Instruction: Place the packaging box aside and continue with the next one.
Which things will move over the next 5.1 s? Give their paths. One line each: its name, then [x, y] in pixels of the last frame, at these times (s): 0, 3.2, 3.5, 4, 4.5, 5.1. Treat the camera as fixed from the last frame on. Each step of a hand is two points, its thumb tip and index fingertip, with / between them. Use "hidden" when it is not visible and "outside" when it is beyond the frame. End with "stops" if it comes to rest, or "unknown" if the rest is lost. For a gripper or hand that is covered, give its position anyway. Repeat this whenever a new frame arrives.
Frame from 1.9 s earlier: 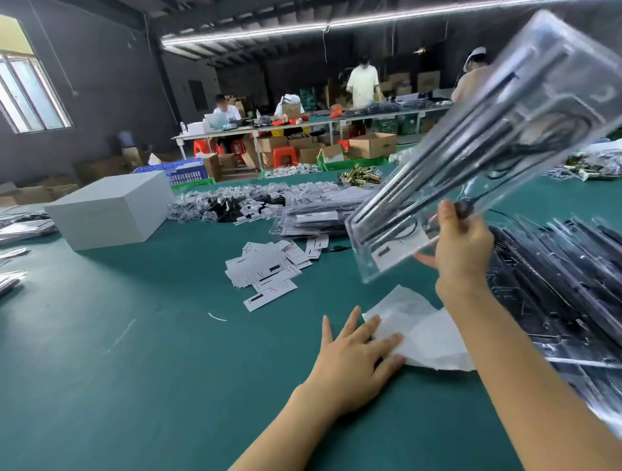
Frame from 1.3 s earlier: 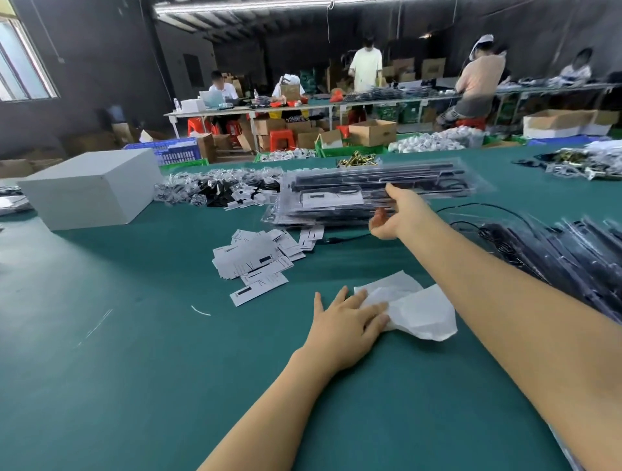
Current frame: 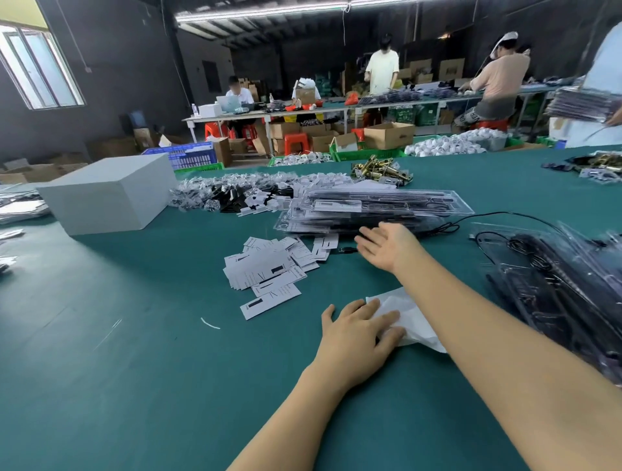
clear blister pack with black rods: [539, 301] [383, 299] [332, 280] [333, 287] [345, 308] [348, 315]
coiled black USB cable: hidden [332, 229] [262, 252] [266, 253] [285, 288] [298, 302]
left hand: [397, 325]/[398, 312] [381, 373]/[371, 312] [367, 340]/[342, 298] [375, 329]/[343, 295] [313, 310]/[308, 307] [326, 327]/[321, 363]
right hand: [377, 226]/[366, 228] [412, 331]/[430, 316] [466, 297]/[447, 318] [404, 303]/[409, 291] [432, 313]/[449, 306] [404, 314]/[406, 298]

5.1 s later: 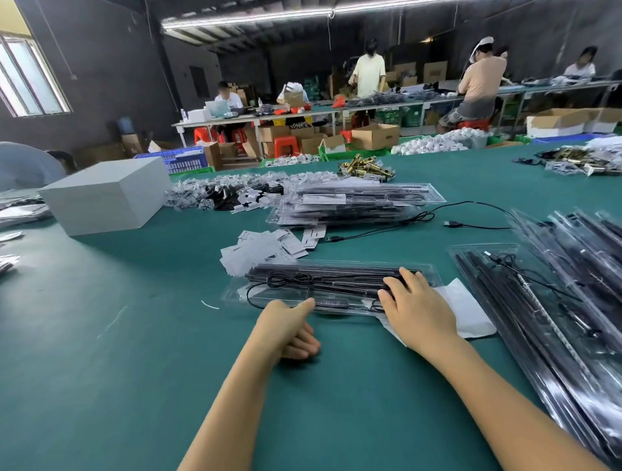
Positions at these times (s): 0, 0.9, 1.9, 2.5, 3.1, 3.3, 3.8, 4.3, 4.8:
clear blister pack with black rods: [332, 288] [340, 296] [354, 295] stops
coiled black USB cable: [289, 281] [307, 288] [333, 289] [350, 280] [335, 289] [308, 277] [330, 275] [334, 278] [326, 282]
left hand: [314, 301]/[311, 331] [281, 295]/[282, 295] [331, 285]/[338, 285] [322, 282]/[332, 283] [325, 275]/[334, 286] [281, 265]/[287, 278] [323, 280]/[322, 283] [324, 273]/[325, 297] [317, 267]/[330, 287]
right hand: [383, 288]/[385, 275] [413, 282]/[414, 270] [343, 292]/[343, 279] [360, 284]/[357, 282] [338, 298]/[336, 277] [359, 289]/[358, 290] [371, 267]/[366, 277] [374, 264]/[369, 267] [349, 289]/[349, 287]

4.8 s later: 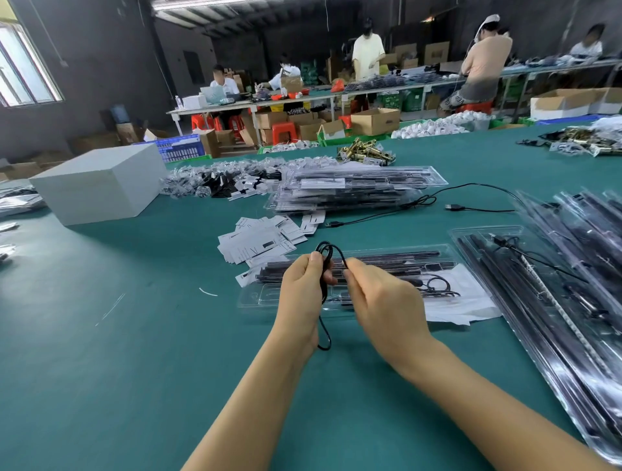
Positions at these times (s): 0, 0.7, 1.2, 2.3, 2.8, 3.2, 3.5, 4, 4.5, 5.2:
coiled black USB cable: [326, 266] [343, 261] [321, 270] [298, 276] [302, 279] [328, 273] [337, 277] [341, 287] [358, 285] [350, 282]
left hand: [316, 252]/[330, 271] [346, 259]/[361, 261] [335, 261]/[339, 271] [294, 262]/[305, 266] [306, 260]/[315, 262] [330, 267]/[340, 262] [338, 270]/[336, 274] [349, 276]/[349, 278] [356, 281]/[370, 273] [337, 281]/[353, 280]
right hand: [349, 273]/[349, 271] [346, 265]/[351, 246] [338, 306]/[340, 266] [325, 293]/[307, 275] [335, 305]/[344, 298] [337, 285]/[349, 269] [340, 281]/[351, 266] [347, 273]/[348, 259] [357, 269]/[372, 267] [358, 276]/[353, 271]

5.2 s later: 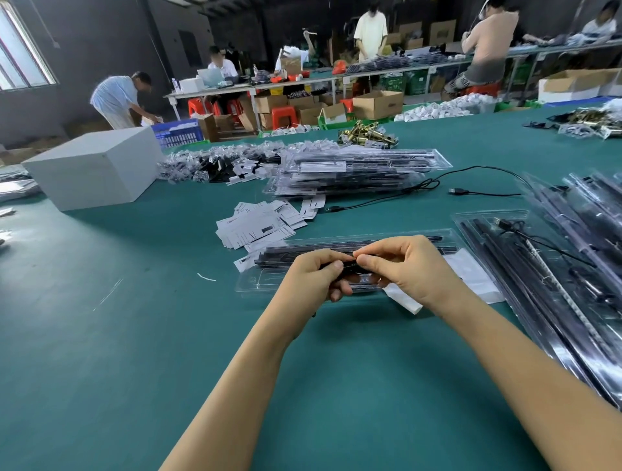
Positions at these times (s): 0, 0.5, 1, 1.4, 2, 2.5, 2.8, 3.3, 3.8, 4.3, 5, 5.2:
coiled black USB cable: [350, 266] [355, 246] [337, 253] [332, 256] [335, 254] [330, 260] [315, 266] [294, 282] [301, 282] [323, 291] [318, 292] [313, 296]
left hand: [337, 265]/[353, 264] [314, 242]/[328, 254] [307, 241]/[316, 244] [311, 243]/[307, 243] [316, 241]/[320, 240] [328, 254]/[334, 236] [313, 260]/[322, 225] [285, 264]/[279, 265] [290, 266]/[303, 261] [310, 295]/[314, 283] [309, 294]/[315, 291] [306, 297]/[314, 297]
right hand: [358, 260]/[353, 255] [375, 243]/[375, 240] [356, 256]/[353, 257] [344, 263]/[342, 264] [344, 261]/[342, 264] [332, 267]/[330, 268] [318, 270]/[313, 273] [304, 283]/[300, 295] [308, 286]/[304, 295] [319, 291]/[314, 298] [323, 287]/[315, 295] [318, 292]/[310, 296]

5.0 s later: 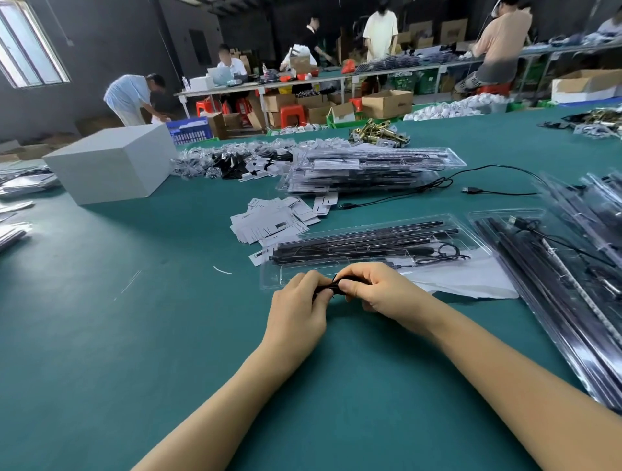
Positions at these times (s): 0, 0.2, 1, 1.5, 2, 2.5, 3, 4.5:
coiled black USB cable: [333, 286] [329, 290] [327, 284] [325, 282] [328, 294] [327, 276] [324, 271] [313, 275]
left hand: [325, 287]/[330, 285] [322, 290]/[329, 290] [309, 284]/[316, 282] [307, 282]/[312, 279] [309, 293]/[312, 290] [310, 276]/[314, 272] [310, 266]/[315, 263] [303, 273]/[312, 265]
right hand: [339, 281]/[330, 289] [334, 286]/[326, 289] [348, 281]/[337, 260] [343, 283]/[338, 264] [344, 272]/[337, 260] [349, 248]/[344, 248] [348, 249]/[342, 249] [350, 300]/[334, 290]

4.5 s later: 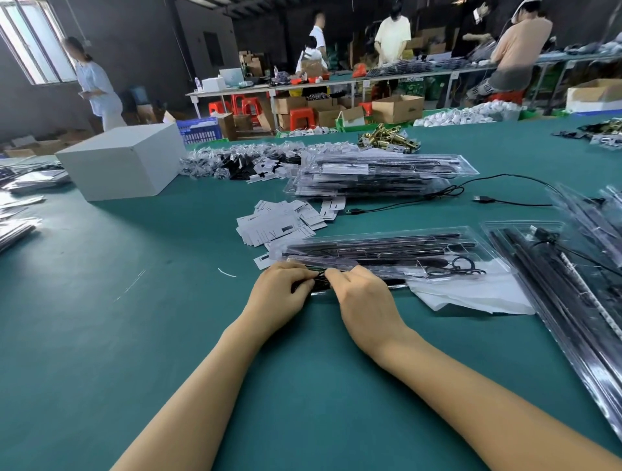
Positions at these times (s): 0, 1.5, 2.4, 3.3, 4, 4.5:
coiled black USB cable: [319, 282] [333, 280] stops
white paper label card: hidden [331, 210] [312, 220] [387, 242] [385, 259] [406, 270]
left hand: [308, 279]/[317, 271] [325, 287]/[331, 269] [325, 287]/[331, 268] [321, 280]/[330, 269] [320, 281]/[328, 269] [320, 274]/[327, 272]
right hand: [355, 308]/[340, 298] [328, 223]/[330, 224] [312, 225]/[315, 214] [419, 246]/[419, 242] [392, 264]/[395, 262] [408, 264]/[395, 265]

